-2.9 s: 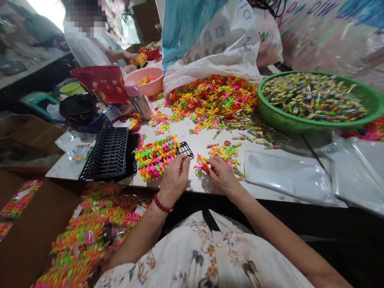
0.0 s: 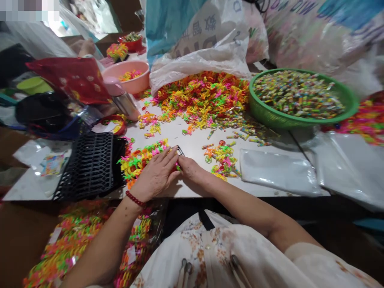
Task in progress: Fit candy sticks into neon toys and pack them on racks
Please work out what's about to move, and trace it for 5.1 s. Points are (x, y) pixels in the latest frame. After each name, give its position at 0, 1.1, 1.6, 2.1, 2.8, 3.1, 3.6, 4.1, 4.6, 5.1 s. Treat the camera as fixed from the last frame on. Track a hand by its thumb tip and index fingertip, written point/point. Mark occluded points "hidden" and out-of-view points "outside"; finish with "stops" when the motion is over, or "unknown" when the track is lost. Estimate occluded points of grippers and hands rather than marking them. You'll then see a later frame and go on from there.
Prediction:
black rack loaded with neon toys: (150, 161) (159, 167) (154, 165) (155, 168) stops
pink and green toy with candy stick: hidden (187, 149) (176, 153) hidden hidden hidden hidden hidden hidden hidden
yellow and red toy with candy stick: hidden hidden hidden hidden (217, 148) (195, 147) (179, 149) (179, 152) hidden hidden
left hand: (178, 173)/(181, 155) (174, 163)/(176, 146) (175, 160)/(175, 143) (177, 162)/(178, 147) (178, 162)/(178, 148) (179, 163)/(178, 146) (179, 163)/(178, 143) (179, 163)/(178, 144) (180, 164)/(181, 149) (180, 164)/(181, 148)
right hand: (175, 167)/(172, 165) (186, 153)/(186, 155) (177, 155)/(175, 154) (184, 157)/(180, 152) (223, 154)/(219, 155) (197, 152)/(195, 154) (180, 155)/(177, 155) (180, 155)/(177, 155) (211, 145)/(206, 142) (203, 145)/(202, 144)

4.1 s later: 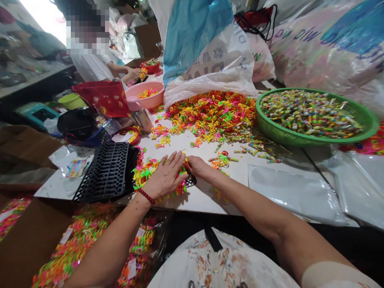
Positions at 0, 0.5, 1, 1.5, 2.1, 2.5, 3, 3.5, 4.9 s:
green and orange toy with candy stick: hidden hidden (213, 154) (190, 161) (186, 161) hidden hidden hidden hidden
left hand: (186, 175)/(186, 156) (186, 176)/(188, 161) (186, 175)/(188, 160) (183, 171)/(186, 155) (177, 172)/(181, 158) (179, 177)/(181, 172) (182, 173)/(181, 169) (181, 171)/(183, 167) (177, 170)/(177, 166)
right hand: (187, 167)/(184, 167) (218, 158)/(213, 155) (209, 158)/(208, 157) (191, 166)/(187, 166) (197, 166)/(193, 164) (188, 178)/(181, 172) (187, 170)/(179, 167) (174, 168)/(171, 164) (172, 166)/(170, 165)

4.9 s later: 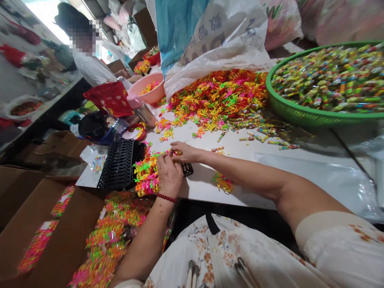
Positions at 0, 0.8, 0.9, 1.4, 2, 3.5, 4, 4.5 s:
black rack loaded with neon toys: (160, 171) (160, 170) (157, 172) (164, 168) (165, 166) (167, 164) stops
yellow toy with candy stick: hidden hidden hidden (225, 167) (215, 159) hidden hidden hidden
pink and yellow toy with candy stick: hidden hidden hidden hidden hidden hidden (222, 168) (197, 163)
left hand: (175, 162)/(175, 159) (179, 173)/(182, 159) (179, 172)/(182, 158) (188, 167)/(190, 152) (185, 168)/(188, 151) (192, 175)/(195, 159) (192, 171)/(198, 159) (191, 171)/(195, 152)
right hand: (171, 159)/(169, 158) (230, 178)/(221, 168) (229, 176)/(220, 168) (232, 171)/(229, 168) (214, 168)/(213, 166) (207, 168)/(201, 164) (226, 171)/(223, 171) (196, 166)/(195, 167)

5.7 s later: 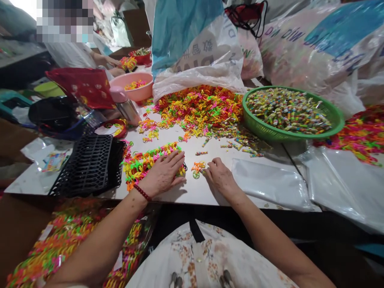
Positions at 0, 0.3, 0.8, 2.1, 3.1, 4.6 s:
black rack loaded with neon toys: (154, 165) (155, 165) (157, 163) (157, 162) (179, 172) (176, 177)
orange toy with green wheel: (199, 169) (199, 170) (188, 162) hidden hidden hidden
left hand: (186, 178)/(187, 159) (185, 176)/(188, 158) (184, 172)/(185, 152) (185, 175)/(186, 153) (154, 179)/(151, 171) (187, 145)/(188, 147)
right hand: (205, 170)/(207, 169) (206, 173)/(204, 175) (186, 166)/(186, 168) (187, 167)/(184, 167) (206, 158)/(205, 151) (191, 146)/(187, 143)

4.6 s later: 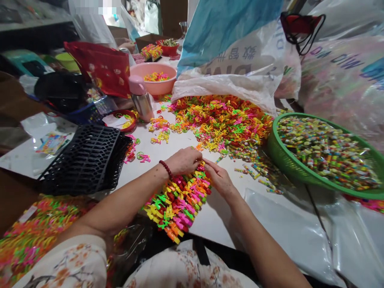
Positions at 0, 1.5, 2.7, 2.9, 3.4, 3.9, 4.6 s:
clear plastic bag: (288, 244) (285, 232) outside outside (298, 225) (294, 232) (336, 274)
left hand: (199, 162)/(199, 163) (256, 222)/(242, 210) (318, 271)/(302, 237) (347, 236)/(323, 217) (249, 199)/(237, 197) (271, 221)/(253, 214) (262, 226)/(262, 199)
right hand: (205, 165)/(200, 159) (292, 225)/(283, 226) unknown

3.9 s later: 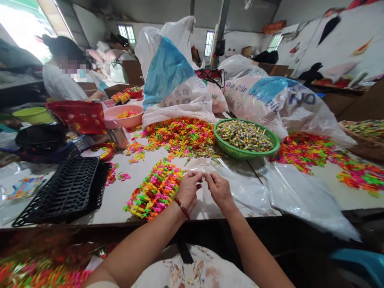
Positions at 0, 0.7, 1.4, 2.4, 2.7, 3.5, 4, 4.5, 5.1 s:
black rack loaded with neon toys: (156, 190) (156, 190) (156, 190) (171, 194) (175, 199) (177, 204) (177, 202) stops
clear plastic bag: (213, 172) (231, 180) (184, 143) (169, 152) (170, 155) (172, 159) (171, 158) (169, 154) (168, 155)
left hand: (205, 173)/(200, 176) (207, 182)/(204, 167) (166, 148)/(163, 152) (159, 167)/(159, 171) (159, 169)/(158, 172) unknown
right hand: (206, 173)/(207, 183) (223, 171)/(221, 177) (198, 161)/(199, 160) (181, 173)/(181, 170) (184, 174)/(184, 170) (186, 185)/(185, 184) (190, 175)/(188, 173) (188, 164)/(188, 167) (195, 180)/(189, 182)

